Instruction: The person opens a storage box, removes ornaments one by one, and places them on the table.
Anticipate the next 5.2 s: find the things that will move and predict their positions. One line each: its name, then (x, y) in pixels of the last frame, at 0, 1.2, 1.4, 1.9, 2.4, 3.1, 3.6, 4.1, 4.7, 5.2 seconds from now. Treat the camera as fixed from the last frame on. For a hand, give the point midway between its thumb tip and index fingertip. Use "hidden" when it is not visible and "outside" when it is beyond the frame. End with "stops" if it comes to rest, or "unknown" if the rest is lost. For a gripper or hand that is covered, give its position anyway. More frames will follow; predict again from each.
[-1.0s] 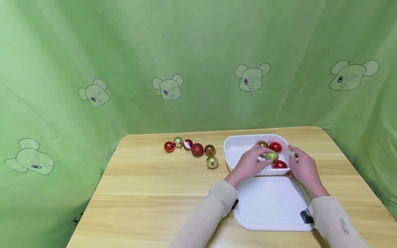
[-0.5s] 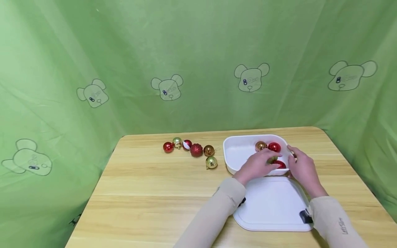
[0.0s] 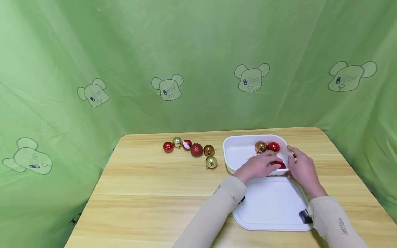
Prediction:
shiny red ball ornament: (278, 165) (271, 163) (271, 163) (272, 160) (271, 159) (249, 155) (227, 156) (207, 156) (200, 157) (199, 160)
left hand: (290, 164) (285, 164) (286, 162) (286, 158) (283, 156) (262, 151) (240, 153) (220, 153) (213, 155) (212, 157)

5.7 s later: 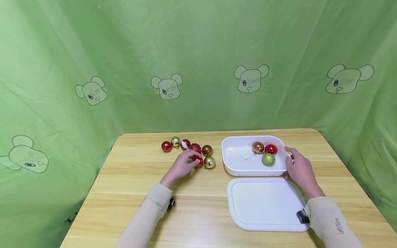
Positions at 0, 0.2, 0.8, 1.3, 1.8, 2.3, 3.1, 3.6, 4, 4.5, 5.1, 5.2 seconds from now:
left hand: (210, 159) (211, 159) (210, 158) (219, 153) (240, 154) (261, 156) (288, 157) (285, 160) (284, 161) (282, 164) (284, 161) (284, 160)

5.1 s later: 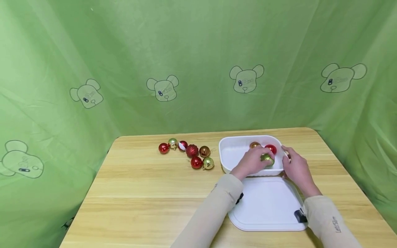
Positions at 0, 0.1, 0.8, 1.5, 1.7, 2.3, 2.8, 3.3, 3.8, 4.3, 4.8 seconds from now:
green glitter ball ornament: (267, 160) (267, 160) (257, 154) (243, 155) (238, 156) (223, 155) (209, 155) (194, 156) (187, 157) (184, 160) (184, 161)
left hand: (281, 160) (281, 160) (270, 156) (256, 156) (251, 157) (236, 156) (221, 156) (208, 156) (199, 155) (196, 157) (197, 159)

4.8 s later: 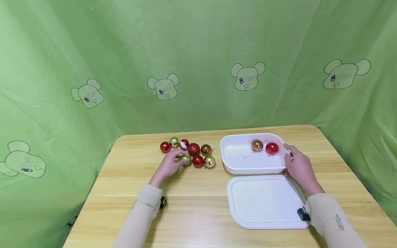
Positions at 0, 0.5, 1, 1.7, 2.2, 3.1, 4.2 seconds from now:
shiny bronze ball ornament: (257, 145) (257, 145) (257, 145) (257, 145) (257, 145) (257, 145) (259, 154)
left hand: (198, 158) (199, 158) (196, 155) (215, 149) (237, 148) (269, 147) (273, 153)

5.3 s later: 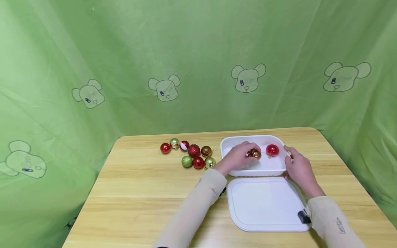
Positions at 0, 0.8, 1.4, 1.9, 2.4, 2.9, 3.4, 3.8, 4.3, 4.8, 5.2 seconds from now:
shiny bronze ball ornament: (255, 154) (243, 154) (228, 152) (213, 150) (195, 149) (182, 150) (177, 151) stops
left hand: (267, 155) (255, 155) (241, 153) (226, 150) (207, 149) (195, 150) (189, 151) stops

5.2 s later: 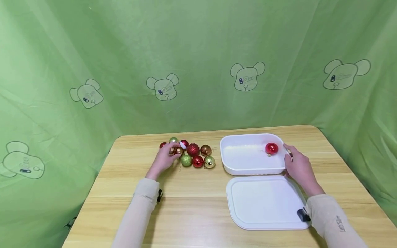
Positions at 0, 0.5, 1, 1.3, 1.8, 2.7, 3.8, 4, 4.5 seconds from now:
left hand: (190, 150) (192, 150) (191, 150) (192, 150) (191, 149) (200, 143) (239, 147) (248, 147) (277, 148)

